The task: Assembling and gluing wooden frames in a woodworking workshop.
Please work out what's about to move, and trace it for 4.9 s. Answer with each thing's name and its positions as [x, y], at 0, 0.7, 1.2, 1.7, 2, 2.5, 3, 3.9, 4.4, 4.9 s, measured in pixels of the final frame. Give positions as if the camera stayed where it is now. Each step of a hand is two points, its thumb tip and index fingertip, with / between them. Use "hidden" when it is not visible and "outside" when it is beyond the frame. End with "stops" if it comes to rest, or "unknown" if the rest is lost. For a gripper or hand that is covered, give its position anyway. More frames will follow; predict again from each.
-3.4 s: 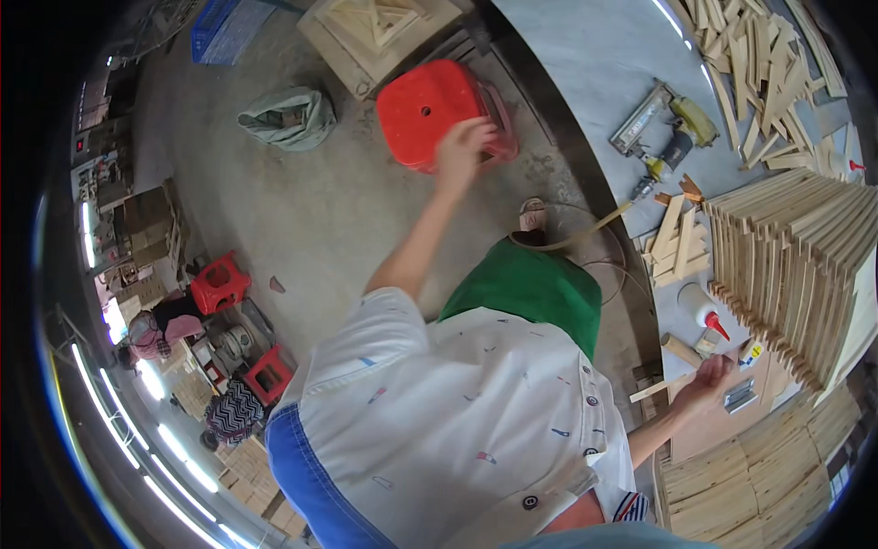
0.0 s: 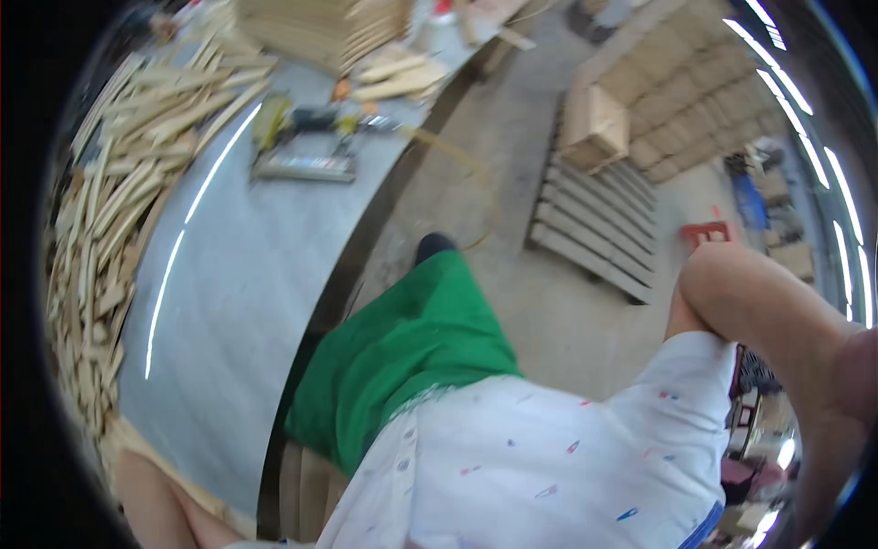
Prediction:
right hand: [843, 413]/[851, 400] [784, 515]/[795, 505] [740, 89]/[734, 68] outside [241, 261]/[217, 248] [215, 307]/[206, 301] [201, 341]/[196, 339] stops

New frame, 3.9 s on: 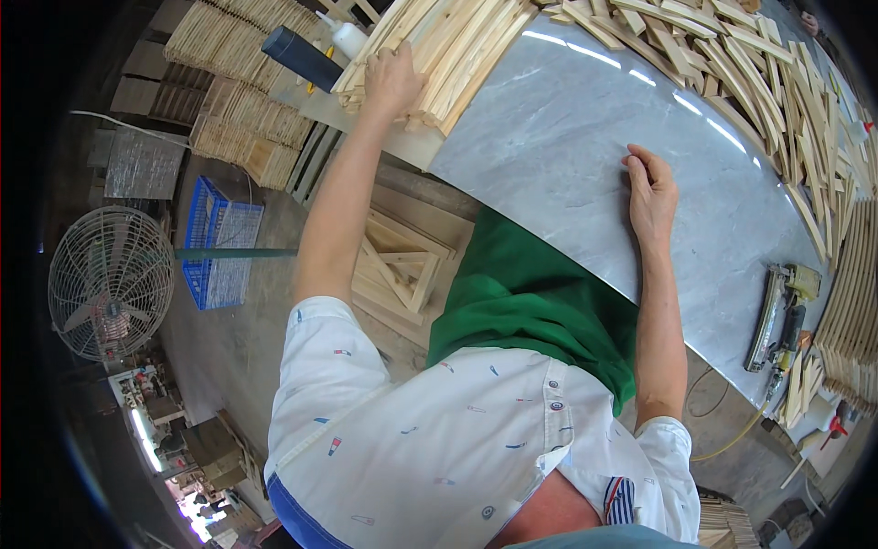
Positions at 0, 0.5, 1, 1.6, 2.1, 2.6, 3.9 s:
bundle of long wooden slats: hidden [416, 44] [412, 22] [442, 42] [554, 108] [547, 114] [558, 127]
left hand: [420, 77]/[402, 51] [417, 68]/[399, 50] [413, 47]/[392, 31] [430, 74]/[410, 56] [535, 136]/[535, 136] [505, 132]/[500, 135] [543, 156]/[538, 129]
right hand: [631, 162]/[629, 152] [631, 161]/[628, 150] [632, 159]/[629, 149] [583, 116]/[593, 101] [535, 94]/[562, 98] [536, 101]/[569, 95] [599, 133]/[625, 118]

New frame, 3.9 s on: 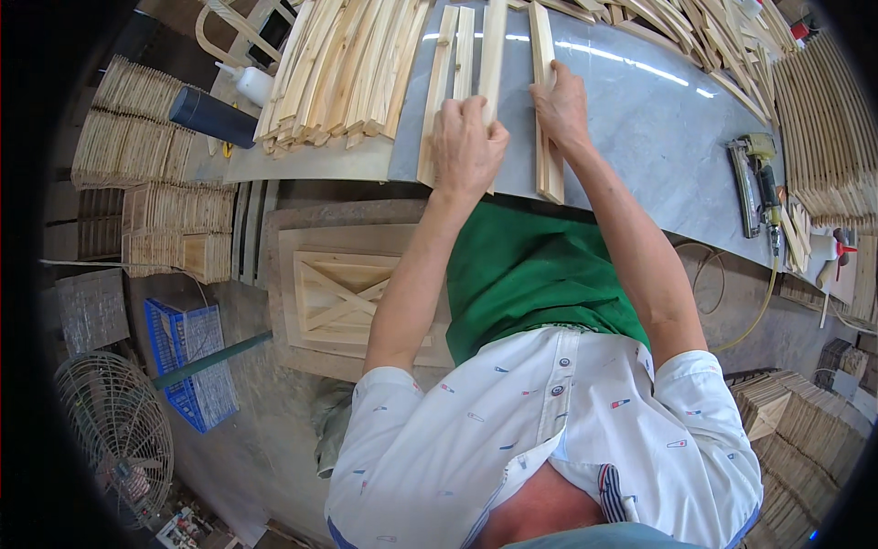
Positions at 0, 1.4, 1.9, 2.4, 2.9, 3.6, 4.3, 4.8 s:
bundle of long wooden slats: [491, 96] [498, 106] [496, 102] [467, 97] [454, 93] stops
left hand: [494, 125]/[480, 101] [467, 119]/[453, 93] [494, 122]/[464, 89] [473, 130]/[447, 94] [463, 148]/[436, 106] [459, 152]/[434, 110] unknown
right hand: [534, 88]/[551, 67] [553, 101]/[559, 88] [536, 102]/[545, 91] [503, 122]/[516, 94] [480, 219]/[483, 146] [643, 41]/[660, 17] [629, 25]/outside [632, 19]/outside

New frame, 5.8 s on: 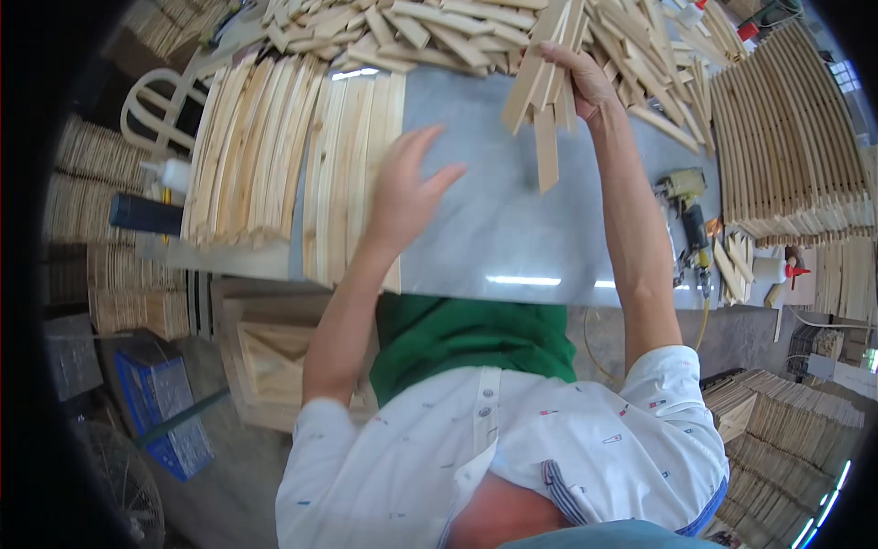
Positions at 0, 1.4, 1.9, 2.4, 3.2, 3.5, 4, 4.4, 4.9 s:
bunch of short mitred wooden slats: [551, 75] [523, 153] [538, 158] [572, 157] [596, 171] [587, 168] [588, 166] stops
short mitred wooden slat: hidden [439, 145] [451, 161] stops
short mitred wooden slat: hidden [483, 146] [487, 168] [504, 174] stops
short mitred wooden slat: hidden hidden hidden [550, 214] [537, 185] stops
short mitred wooden slat: hidden hidden hidden hidden hidden [591, 167] [588, 159] [561, 166] [564, 144]
left hand: [456, 171]/[431, 132] [493, 148]/[471, 134] [483, 160]/[468, 109] [540, 214]/[536, 201] [526, 153]/[535, 139] [581, 174]/[572, 156] [575, 179]/[563, 165] [550, 177]/[536, 159] [590, 190]/[572, 147]
right hand: [544, 45]/[530, 46] [501, 131]/[497, 134] [535, 111]/[523, 112] [576, 122]/[563, 117] [595, 145]/[580, 138] [583, 139]/[570, 137] [591, 144]/[578, 137] [599, 141]/[587, 134] [600, 145]/[592, 136]

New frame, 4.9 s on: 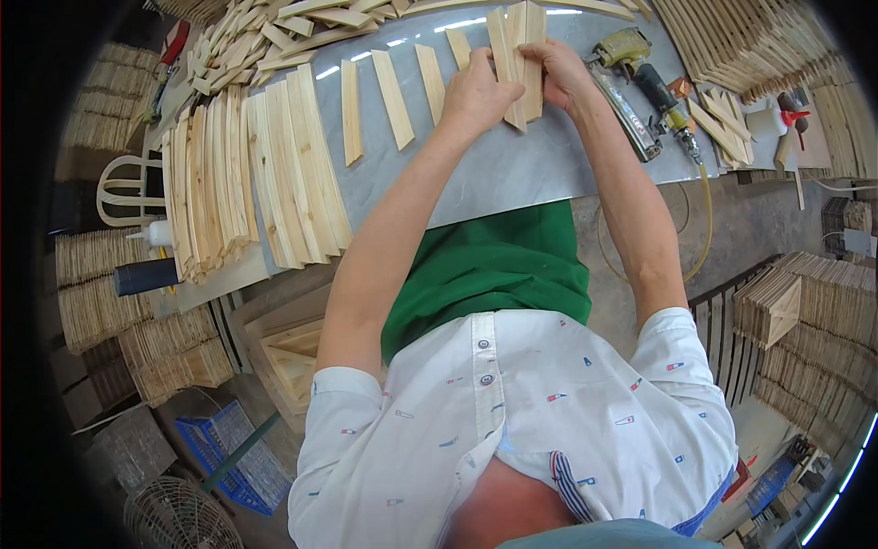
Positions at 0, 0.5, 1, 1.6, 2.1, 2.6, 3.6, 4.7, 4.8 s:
bunch of short mitred wooden slats: [519, 65] [516, 65] [520, 72] [528, 128] [503, 96] [466, 101] hidden hidden hidden
short mitred wooden slat: hidden hidden hidden hidden [508, 69] [526, 55] [483, 72] stops
short mitred wooden slat: hidden hidden hidden hidden hidden [484, 96] [525, 84] [496, 75] [496, 75]
short mitred wooden slat: hidden hidden hidden hidden [494, 118] [457, 110] [440, 140] [468, 164] [473, 159]
left hand: [519, 87]/[489, 56] [515, 86]/[488, 64] [534, 80]/[523, 64] [496, 127]/[518, 99] [509, 91]/[512, 82] [468, 87]/[474, 77] [425, 102]/[446, 100] [498, 182]/[505, 157] [494, 176]/[501, 147]
right hand: [518, 44]/[512, 41] [517, 40]/[512, 38] [519, 34]/[511, 33] [547, 146]/[541, 129] [507, 114]/[499, 106] [525, 81]/[532, 65] [528, 76]/[533, 68] [528, 187]/[512, 149] [527, 186]/[514, 150]

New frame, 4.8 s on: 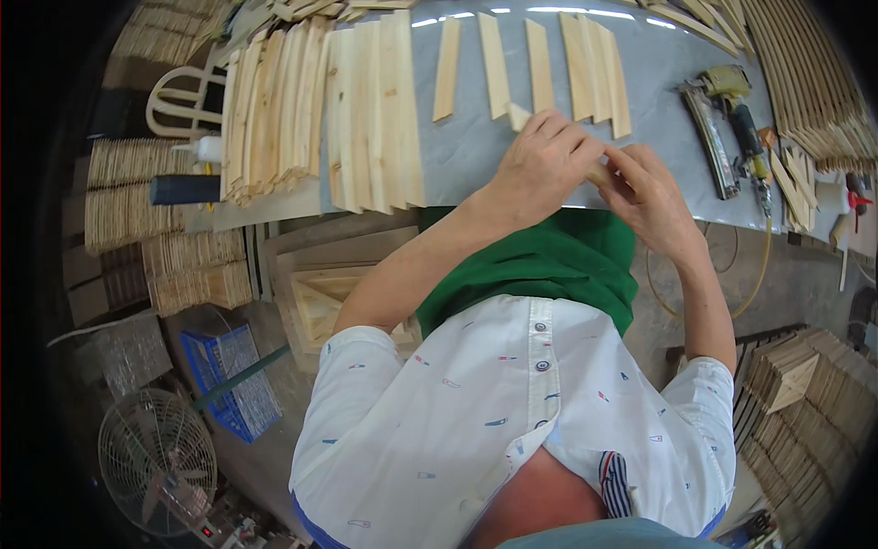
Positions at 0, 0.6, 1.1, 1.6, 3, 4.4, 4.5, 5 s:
short mitred wooden slat: [446, 69] [449, 58] [459, 62] [463, 61] [439, 61] stops
short mitred wooden slat: [494, 65] [494, 65] [493, 62] [492, 60] [458, 57] [458, 57] [458, 57] [462, 67]
short mitred wooden slat: [540, 69] [540, 69] [540, 69] [540, 69] [540, 69] [540, 69] [540, 69] [475, 45]
short mitred wooden slat: [576, 66] [576, 66] [576, 66] [576, 66] [576, 66] [576, 66] [576, 66] [489, 37]
short mitred wooden slat: [597, 69] [597, 69] [597, 69] [597, 69] [597, 69] [597, 69] [597, 69] [502, 38]
short mitred wooden slat: [616, 82] [616, 82] [616, 82] [616, 82] [616, 82] [616, 82] [616, 82] [509, 47]
short mitred wooden slat: [562, 148] [639, 91] [640, 82] [624, 80] [535, 33] [539, 35] [541, 33] [526, 35]
left hand: [578, 170]/[593, 144] [495, 87]/[464, 56] [508, 95]/[476, 62] [507, 94]/[487, 61] [373, 107]/[348, 98] [320, 145]/[317, 133] [324, 143]/[320, 130] [335, 122]/[326, 105]
right hand: [608, 189]/[604, 151] [637, 111]/[645, 100] [637, 98]/[650, 85] [632, 92]/[640, 82] [534, 61]/[542, 41] [538, 59]/[544, 45] [539, 58]/[544, 43] [523, 60]/[529, 46]

